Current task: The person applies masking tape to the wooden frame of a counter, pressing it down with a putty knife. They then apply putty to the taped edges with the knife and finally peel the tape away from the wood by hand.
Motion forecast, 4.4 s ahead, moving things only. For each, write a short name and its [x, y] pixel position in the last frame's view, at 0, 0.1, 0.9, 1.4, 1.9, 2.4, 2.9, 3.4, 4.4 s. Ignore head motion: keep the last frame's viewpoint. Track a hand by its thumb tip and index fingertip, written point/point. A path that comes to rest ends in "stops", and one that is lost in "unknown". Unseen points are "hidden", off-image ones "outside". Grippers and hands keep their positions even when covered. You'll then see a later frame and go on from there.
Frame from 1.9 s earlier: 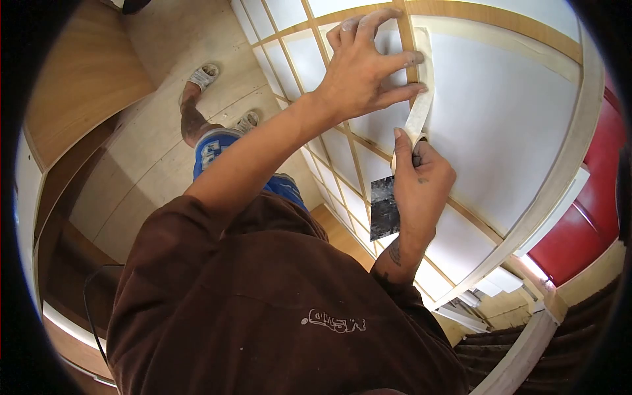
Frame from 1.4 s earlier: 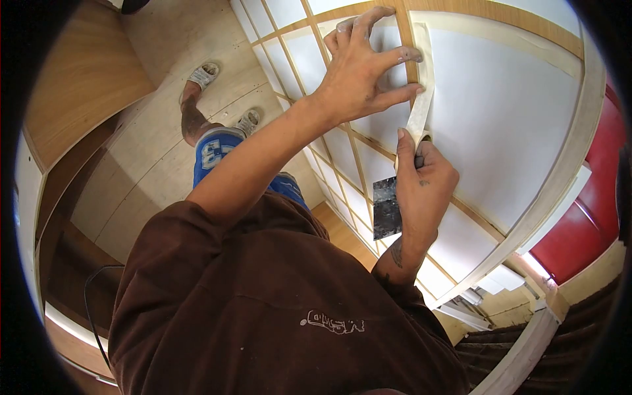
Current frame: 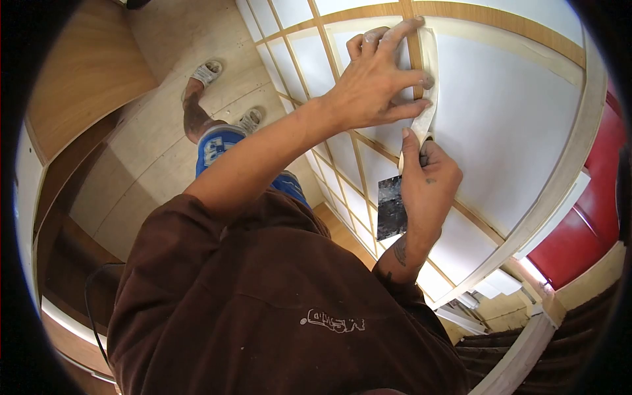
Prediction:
roll of masking tape: [417, 150] [417, 152] [411, 148] [416, 154] [412, 151] [412, 177] [414, 201] [415, 200] [409, 207]
wide metal putty knife: [393, 206] [393, 207] [384, 215] [382, 218] [378, 220] [374, 241] [382, 251] [384, 249] [379, 257]
left hand: [419, 106]/[427, 86] [419, 102]/[426, 79] [421, 110]/[427, 84] [423, 114]/[428, 83] [423, 113]/[429, 86] [425, 114]/[429, 88] [423, 117]/[427, 98] [422, 137]/[427, 114] [418, 141]/[428, 112]
right hand: [409, 132]/[412, 161] [410, 131]/[414, 161] [391, 144]/[399, 169] [394, 155]/[405, 173] [389, 158]/[398, 168] [392, 184]/[397, 186] [397, 201]/[401, 217] [401, 198]/[405, 217] [396, 207]/[402, 229]

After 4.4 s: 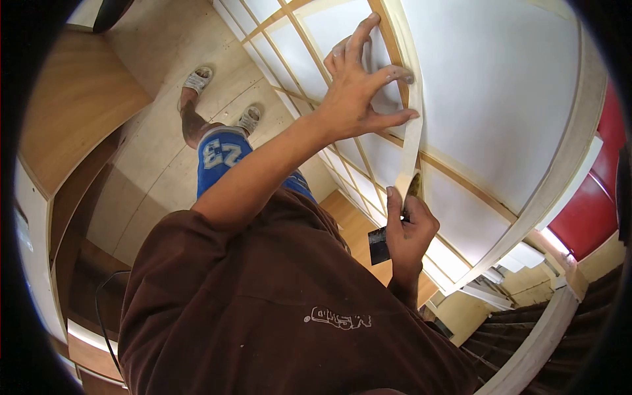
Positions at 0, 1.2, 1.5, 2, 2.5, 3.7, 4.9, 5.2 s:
roll of masking tape: [408, 188] [413, 184] [411, 184] [418, 182] [419, 180] [419, 185] [418, 182] [413, 191]
wide metal putty knife: [379, 245] [382, 238] [379, 237] [385, 235] [387, 234] [387, 238] [386, 235] [385, 243]
left hand: [407, 114]/[412, 80] [413, 115]/[412, 77] [412, 115]/[410, 77] [417, 113]/[411, 81] [414, 131]/[417, 115] [413, 113]/[411, 73] [412, 122]/[414, 89] [414, 127]/[416, 84]
right hand: [392, 189]/[402, 212] [396, 185]/[405, 208] [394, 183]/[402, 205] [402, 179]/[409, 206] [404, 179]/[411, 205] [405, 184]/[412, 208] [404, 181]/[410, 205] [399, 188]/[409, 208]

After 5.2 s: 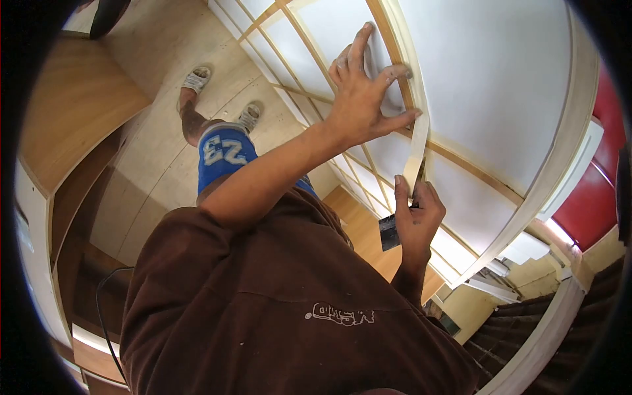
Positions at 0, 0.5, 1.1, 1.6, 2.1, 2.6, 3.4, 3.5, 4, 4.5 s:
left hand: [412, 112]/[413, 68] [412, 111]/[411, 73] [414, 111]/[413, 77] [411, 110]/[410, 76] [410, 110]/[412, 79] [411, 122]/[416, 110] [412, 123]/[415, 88] stops

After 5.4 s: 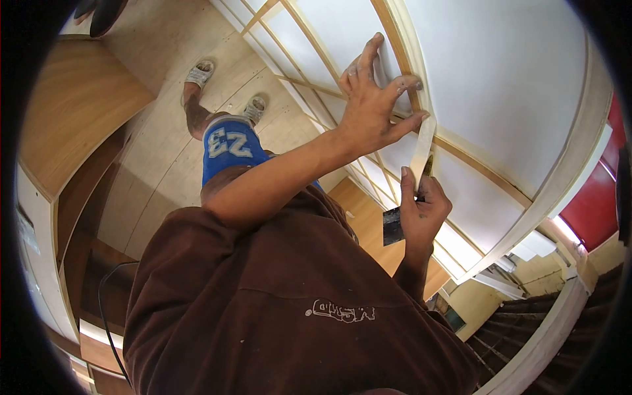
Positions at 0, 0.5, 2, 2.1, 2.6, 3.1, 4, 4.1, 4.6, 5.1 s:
left hand: [420, 117]/[420, 80] [420, 123]/[423, 111] [422, 122]/[422, 91] [421, 122]/[422, 91] [424, 122]/[422, 96] [424, 129]/[427, 121] [422, 127]/[422, 86] [421, 129]/[421, 86] [426, 128]/[422, 81] [426, 128]/[422, 81]

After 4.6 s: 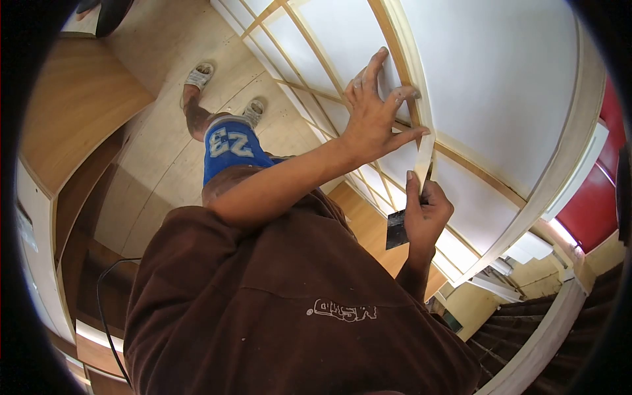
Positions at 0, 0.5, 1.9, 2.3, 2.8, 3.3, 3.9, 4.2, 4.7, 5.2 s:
roll of masking tape: [423, 175] [423, 174] [422, 174] [423, 175] [426, 174] [430, 172] [432, 171] [429, 172] [420, 158] [421, 161]
wide metal putty knife: [397, 229] [397, 228] [396, 227] [396, 228] [396, 227] [391, 224] [389, 220] [377, 211] [348, 149] [377, 153]
left hand: [423, 132]/[420, 87] [423, 132]/[420, 87] [427, 130]/[422, 105] [422, 115]/[414, 98] outside outside [408, 202]/[394, 185] [369, 190]/[374, 181] [328, 178]/[337, 143] [364, 173]/[371, 157]
right hand: [411, 174]/[420, 198] [411, 173]/[420, 197] [411, 170]/[419, 195] [412, 170]/[417, 192] [414, 170]/[419, 193] [418, 164]/[416, 190] [426, 163]/[416, 184] [426, 165]/[413, 184] [412, 154]/[405, 167] [414, 157]/[412, 170]

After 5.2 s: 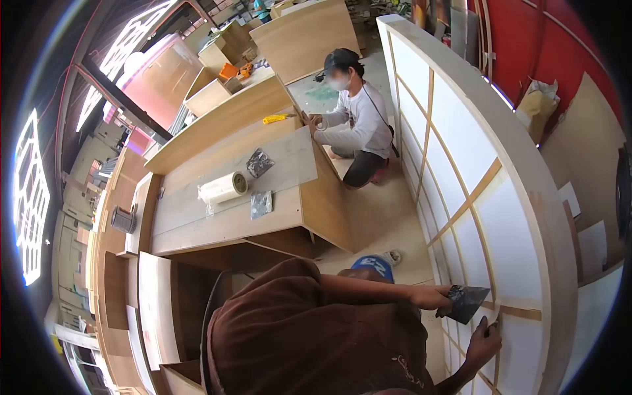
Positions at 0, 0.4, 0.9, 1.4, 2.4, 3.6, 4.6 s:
roll of masking tape: [492, 321] [491, 324] [491, 325] [492, 326] [467, 349] hidden hidden
wide metal putty knife: [462, 301] [474, 285] [483, 293] [491, 295] [486, 291] hidden hidden
left hand: [451, 308]/[459, 306] [471, 293]/[465, 298] [480, 293]/[485, 290] [485, 294]/[492, 291] [482, 294]/[485, 292] [399, 284]/[397, 282] [399, 282]/[397, 282]
right hand: [487, 316]/[485, 329] [486, 317]/[482, 333] [487, 316]/[481, 331] [486, 316]/[482, 332] [474, 348]/[466, 356] [414, 371]/[408, 377] [412, 372]/[410, 373]

